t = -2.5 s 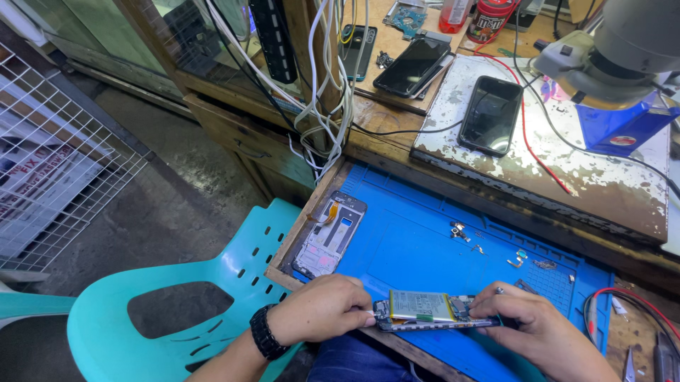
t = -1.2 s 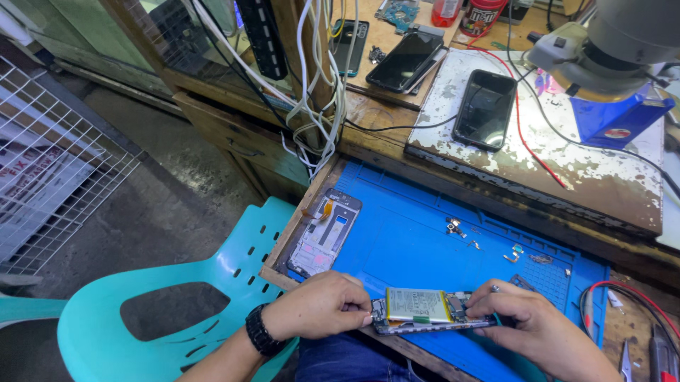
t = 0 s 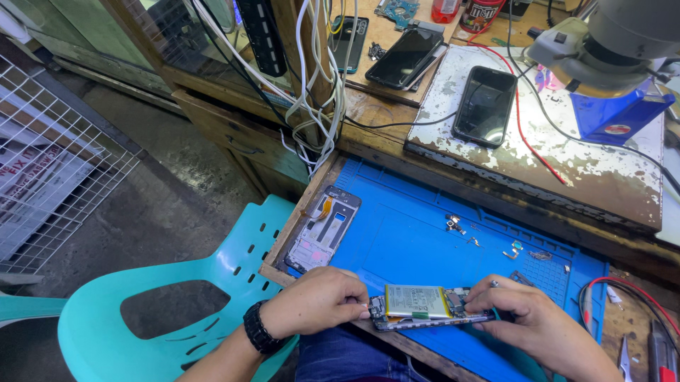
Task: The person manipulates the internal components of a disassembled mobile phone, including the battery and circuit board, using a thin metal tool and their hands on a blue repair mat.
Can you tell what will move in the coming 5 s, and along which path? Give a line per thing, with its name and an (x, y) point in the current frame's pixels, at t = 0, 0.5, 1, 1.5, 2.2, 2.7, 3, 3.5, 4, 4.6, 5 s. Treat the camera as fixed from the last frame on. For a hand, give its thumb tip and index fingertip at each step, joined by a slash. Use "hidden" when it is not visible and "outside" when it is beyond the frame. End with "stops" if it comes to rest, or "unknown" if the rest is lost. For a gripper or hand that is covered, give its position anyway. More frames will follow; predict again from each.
opened phone with exposed battery and circuit board: (429, 306) (431, 311) (429, 317) (423, 315) (417, 316) (416, 316) (414, 315) (412, 314) (396, 322) (391, 324) (388, 326)
left hand: (368, 315)/(363, 308) (359, 321)/(358, 314) (361, 328)/(353, 323) (361, 319)/(352, 313) (361, 327)/(371, 308) (361, 329)/(369, 311) (361, 328)/(367, 311) stops
right hand: (479, 328)/(467, 312) (485, 338)/(471, 318) (481, 353)/(469, 332) (453, 341)/(443, 308) (392, 316)/(401, 278) (385, 315)/(390, 287) (383, 319)/(384, 292) (382, 317)/(383, 293) (383, 316)/(386, 306) (371, 313)/(383, 303) (365, 311)/(379, 298)

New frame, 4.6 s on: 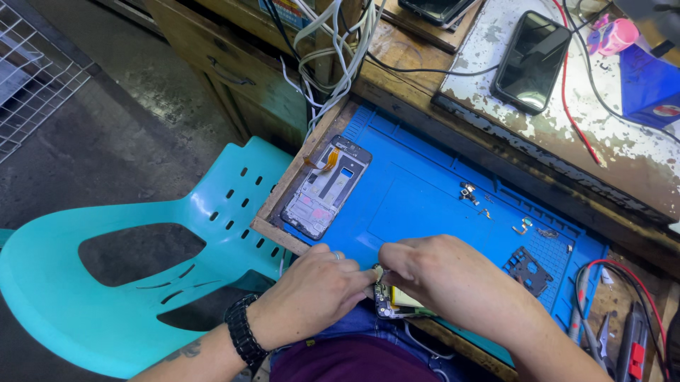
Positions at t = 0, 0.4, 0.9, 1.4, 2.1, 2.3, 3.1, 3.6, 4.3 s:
opened phone with exposed battery and circuit board: (407, 298) (404, 300) (423, 288) (431, 294) (434, 294) (434, 294) (442, 293) (452, 284) (449, 285)
white charging cable: hidden hidden (363, 287) (365, 287) (366, 288) (367, 288) (371, 286) (389, 287) (389, 285)
left hand: (366, 298)/(372, 282) (366, 299)/(373, 283) (363, 300)/(361, 289) (360, 294)/(368, 286) (367, 300)/(378, 287) (366, 300)/(364, 289) (363, 293)/(366, 286) (376, 300)/(382, 287) (378, 297)/(386, 287)
right hand: (389, 286)/(403, 276) (382, 285)/(398, 271) (432, 299)/(430, 277) (431, 335)/(425, 291) (425, 335)/(415, 292) (415, 339)/(416, 293) (420, 322)/(423, 298) (443, 308)/(446, 282) (434, 309)/(438, 284)

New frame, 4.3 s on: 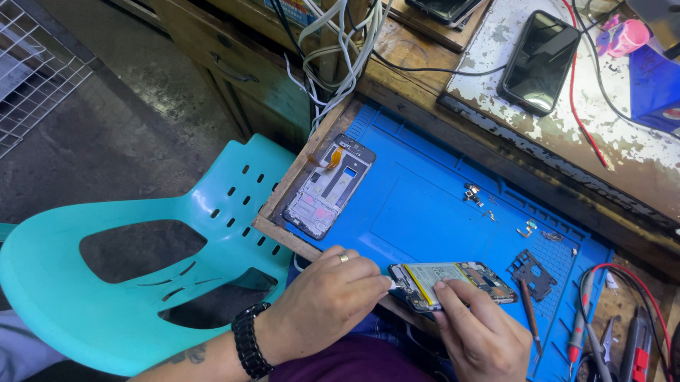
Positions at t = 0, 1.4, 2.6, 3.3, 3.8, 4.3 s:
opened phone with exposed battery and circuit board: (452, 285) (466, 280) (469, 274) (481, 267) (482, 270) (473, 269)
left hand: (380, 297)/(388, 287) (414, 308)/(418, 290) (417, 293)/(419, 279) (440, 280)/(443, 267) (437, 282)/(439, 267) (433, 281)/(436, 268)
right hand: (436, 309)/(440, 284) (422, 302)/(430, 280) (452, 293)/(447, 267) (457, 282)/(454, 257) (542, 260)/(537, 243) (531, 273)/(519, 263)

